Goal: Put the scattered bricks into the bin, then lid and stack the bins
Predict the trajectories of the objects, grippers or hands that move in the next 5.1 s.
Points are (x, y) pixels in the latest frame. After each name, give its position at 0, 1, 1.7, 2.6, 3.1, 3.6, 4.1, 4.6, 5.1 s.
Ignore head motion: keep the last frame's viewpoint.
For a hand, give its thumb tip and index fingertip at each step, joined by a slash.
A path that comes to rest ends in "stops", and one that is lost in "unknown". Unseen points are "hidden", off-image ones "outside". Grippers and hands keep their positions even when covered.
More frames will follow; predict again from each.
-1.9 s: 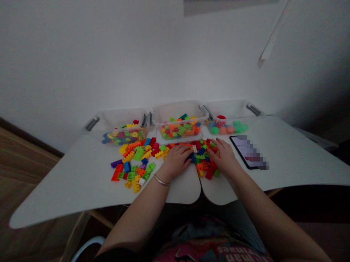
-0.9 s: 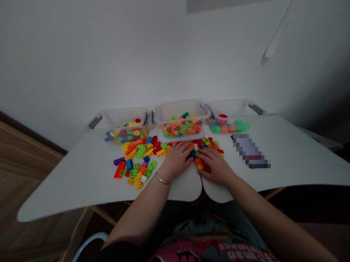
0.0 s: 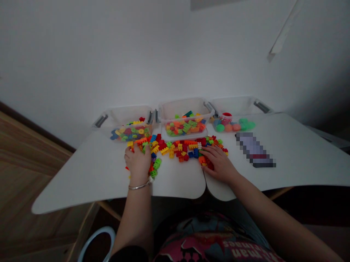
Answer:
pile of colorful toy bricks: (171, 151) (171, 153) (178, 153) (181, 152) (185, 151) (189, 152) (188, 155) stops
small yellow brick: hidden hidden hidden hidden hidden hidden hidden (203, 160) (221, 119)
left hand: (147, 146)/(136, 144) (145, 157)/(133, 153) (155, 155)/(156, 145) (144, 144)/(138, 143) (149, 144)/(147, 145) unknown
right hand: (203, 166)/(199, 152) (203, 166)/(200, 152) (160, 183)/(158, 172) (164, 175)/(162, 176) (165, 174)/(161, 171) (169, 168)/(168, 166) (206, 166)/(201, 157) (202, 162)/(199, 158) (219, 121)/(219, 115)

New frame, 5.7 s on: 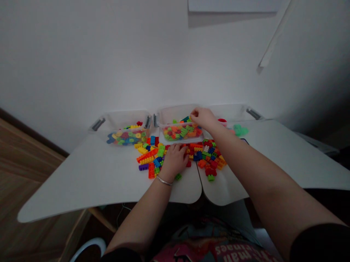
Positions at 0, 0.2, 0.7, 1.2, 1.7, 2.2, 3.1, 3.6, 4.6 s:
small blue brick: (199, 156) (199, 156) (199, 156) (198, 157) (199, 155) (206, 110) hidden hidden hidden
right hand: (192, 116)/(191, 115) (192, 115)/(192, 118) (201, 126)/(199, 123) (196, 161)/(196, 154) (198, 157)/(198, 152) (205, 114)/(205, 108) (178, 118)/(180, 115) (194, 128)/(192, 122) (192, 159)/(190, 156)

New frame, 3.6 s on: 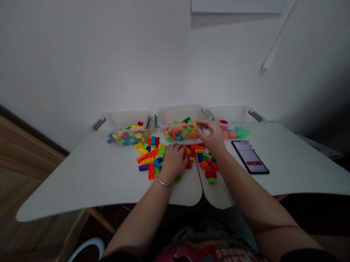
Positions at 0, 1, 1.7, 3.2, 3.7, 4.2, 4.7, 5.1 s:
small yellow brick: hidden (193, 158) (205, 135) hidden hidden hidden hidden hidden
right hand: (195, 129)/(194, 123) (192, 161)/(191, 157) (203, 138)/(205, 132) (190, 129)/(189, 124) (194, 158)/(193, 153) (194, 156)/(195, 153) (194, 157)/(194, 154) (195, 151)/(195, 147)

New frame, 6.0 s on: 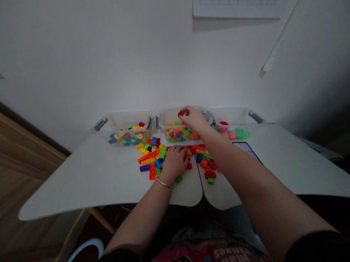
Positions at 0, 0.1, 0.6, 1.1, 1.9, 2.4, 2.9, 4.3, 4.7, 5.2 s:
small red brick: hidden hidden hidden hidden (194, 152) (196, 150) (205, 112) hidden hidden hidden
right hand: (180, 115)/(180, 111) (179, 117)/(179, 113) (182, 115)/(180, 111) (194, 153)/(192, 150) (193, 156)/(194, 153) (194, 151)/(193, 148) (202, 112)/(204, 106) (192, 157)/(189, 154) (193, 159)/(191, 153) (194, 156)/(192, 152)

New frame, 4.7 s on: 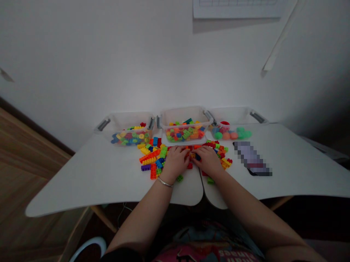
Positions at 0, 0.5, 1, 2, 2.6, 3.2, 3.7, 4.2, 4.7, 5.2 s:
small yellow brick: (192, 155) (194, 154) (186, 141) (171, 118) hidden hidden hidden hidden hidden hidden
small red brick: (190, 166) (190, 166) (190, 166) (190, 166) (190, 166) (189, 165) (189, 162) (188, 156) (164, 109) (172, 116)
left hand: (188, 156)/(190, 150) (189, 157)/(193, 149) (193, 157)/(197, 152) (173, 120)/(172, 115) (180, 132)/(180, 125) (192, 168)/(192, 161) (192, 166)/(192, 160) (189, 158)/(189, 153) (169, 112)/(165, 107) (177, 117)/(174, 117)

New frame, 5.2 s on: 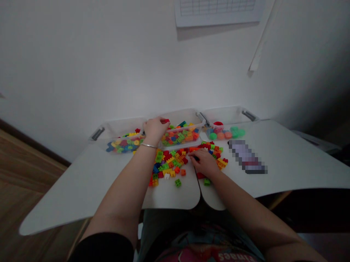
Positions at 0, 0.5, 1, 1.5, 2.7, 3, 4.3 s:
small red brick: hidden hidden hidden (184, 158) (167, 134) (161, 115) hidden
left hand: (169, 123)/(167, 122) (170, 122)/(170, 118) (186, 160)/(185, 156) (186, 160)/(186, 160) (169, 136)/(168, 130) (163, 115)/(161, 110) (186, 153)/(187, 150)

